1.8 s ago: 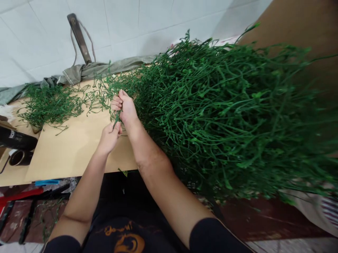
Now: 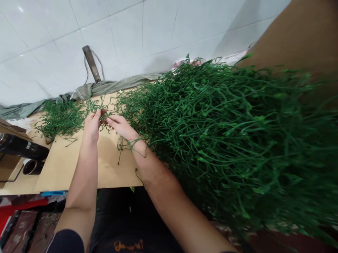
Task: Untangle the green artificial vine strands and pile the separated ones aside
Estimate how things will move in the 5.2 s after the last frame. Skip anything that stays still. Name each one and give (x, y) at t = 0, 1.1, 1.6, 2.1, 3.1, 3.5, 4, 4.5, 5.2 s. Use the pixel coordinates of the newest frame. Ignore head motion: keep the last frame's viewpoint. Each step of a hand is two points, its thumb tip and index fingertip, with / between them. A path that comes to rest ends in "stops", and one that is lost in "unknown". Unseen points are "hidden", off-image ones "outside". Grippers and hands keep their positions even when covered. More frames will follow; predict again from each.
small tangle of green vine strands: (104, 118) (104, 118) (101, 126) (111, 120) (105, 124) (115, 128) (113, 132) (115, 134) (118, 136)
branched green vine strand: (129, 146) (129, 146) (129, 146) (129, 146) (146, 202) hidden hidden hidden hidden
right hand: (105, 119)/(109, 125) (106, 116)/(105, 123) (101, 128)/(100, 133) (110, 120)/(113, 128) (111, 138)/(112, 144) (122, 108)/(128, 95) (116, 139)/(124, 146) (124, 134)/(132, 144) (123, 137)/(123, 146)

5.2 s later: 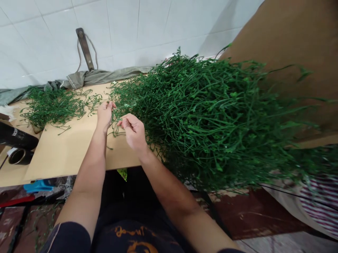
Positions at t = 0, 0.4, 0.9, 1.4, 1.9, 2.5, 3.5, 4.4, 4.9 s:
small tangle of green vine strands: (115, 119) (123, 119) (117, 125) (114, 120) (106, 122) (112, 119) (120, 120) stops
left hand: (112, 101)/(115, 107) (123, 111)/(122, 122) (117, 124)/(120, 130) (118, 115)/(114, 125) (103, 110)/(107, 111) (109, 102)/(112, 108) (120, 107)/(121, 110) unknown
right hand: (122, 117)/(121, 128) (135, 94)/(132, 109) (140, 81)/(140, 87) (111, 116)/(115, 117) (112, 118)/(115, 119) (117, 118)/(116, 125) (124, 119)/(125, 118) (123, 124)/(122, 132) (178, 70)/(166, 78)

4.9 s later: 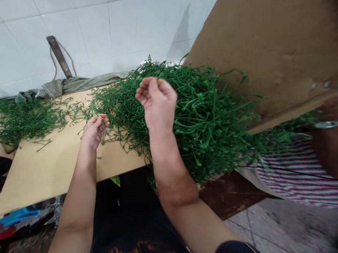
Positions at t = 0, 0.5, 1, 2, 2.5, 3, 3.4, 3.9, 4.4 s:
small tangle of green vine strands: (104, 131) (111, 127) (112, 127) (101, 129) (107, 131) (109, 130) (111, 131) (92, 133) (110, 131)
left hand: (102, 117)/(104, 116) (111, 117)/(112, 118) (112, 121)/(110, 120) (96, 112)/(94, 116) (106, 116)/(104, 120) (107, 114)/(105, 116) (109, 119)/(107, 122) (93, 123)/(92, 124) (111, 129)/(113, 127)
right hand: (150, 79)/(141, 87) (123, 107)/(121, 113) (120, 114)/(118, 119) (111, 133)/(107, 136) (109, 127)/(112, 134) (112, 124)/(114, 132) (119, 120)/(121, 129) (104, 148)/(106, 156) (111, 118)/(120, 113)

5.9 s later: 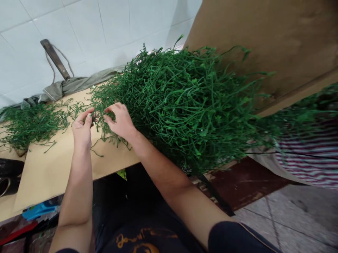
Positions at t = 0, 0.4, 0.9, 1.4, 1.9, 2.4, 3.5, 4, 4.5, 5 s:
small tangle of green vine strands: (98, 121) (99, 124) (96, 127) (100, 128) hidden hidden hidden hidden hidden hidden
thin green vine strands: hidden hidden hidden hidden (111, 110) (103, 115) (102, 110) (103, 115) (106, 115) (108, 118)
left hand: (93, 112)/(93, 109) (99, 125)/(98, 123) (93, 128)/(94, 129) (96, 122)/(98, 130) (121, 150)/(113, 163) (93, 124)/(92, 119) (99, 125)/(102, 133) (102, 122)/(104, 124) (103, 109)/(105, 110) (95, 110)/(86, 105)
right hand: (105, 117)/(105, 113) (105, 121)/(100, 119) (97, 122)/(98, 122) (101, 119)/(99, 121) (112, 105)/(109, 107) (103, 107)/(101, 109) (97, 100)/(102, 108) (98, 109)/(104, 115) (101, 102)/(107, 122) (103, 102)/(106, 116)

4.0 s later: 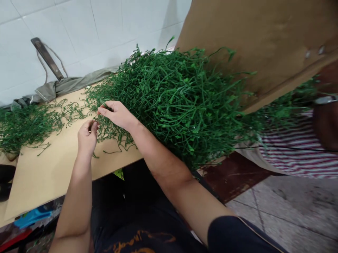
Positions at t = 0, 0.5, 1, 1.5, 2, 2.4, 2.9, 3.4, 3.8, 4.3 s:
short green vine sprig: hidden hidden hidden hidden hidden hidden (106, 125) (122, 154) hidden hidden
thin green vine strands: (98, 115) (102, 115) (104, 118) (104, 117) (120, 101) (108, 97) (102, 107) (115, 98) (108, 95) (105, 103)
left hand: (97, 123)/(99, 125) (98, 110)/(100, 111) (90, 111)/(81, 106) (103, 127)/(104, 132) (107, 141)/(110, 148) (101, 137)/(101, 136) (105, 121)/(107, 128) (109, 144)/(112, 152) (101, 135)/(101, 133) (112, 120)/(112, 124)
right hand: (93, 109)/(100, 116) (97, 103)/(103, 123) (99, 103)/(101, 116) (98, 102)/(100, 110) (116, 93)/(115, 99) (102, 77)/(104, 89) (95, 87)/(99, 98) (110, 82)/(111, 94) (103, 75)/(104, 87) (98, 83)/(101, 93)

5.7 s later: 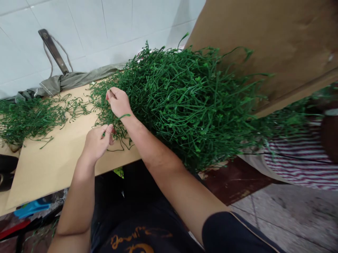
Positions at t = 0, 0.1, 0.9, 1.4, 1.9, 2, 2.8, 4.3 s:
thin green vine strands: (106, 106) (105, 106) (109, 105) (118, 102) (106, 109) (106, 109) (114, 101) (73, 116)
left hand: (112, 125)/(112, 140) (114, 131)/(115, 146) (111, 118)/(108, 112) (106, 127)/(108, 132) (109, 123)/(108, 137) (109, 127)/(108, 142) (103, 131)/(104, 130) (33, 238)/(38, 229)

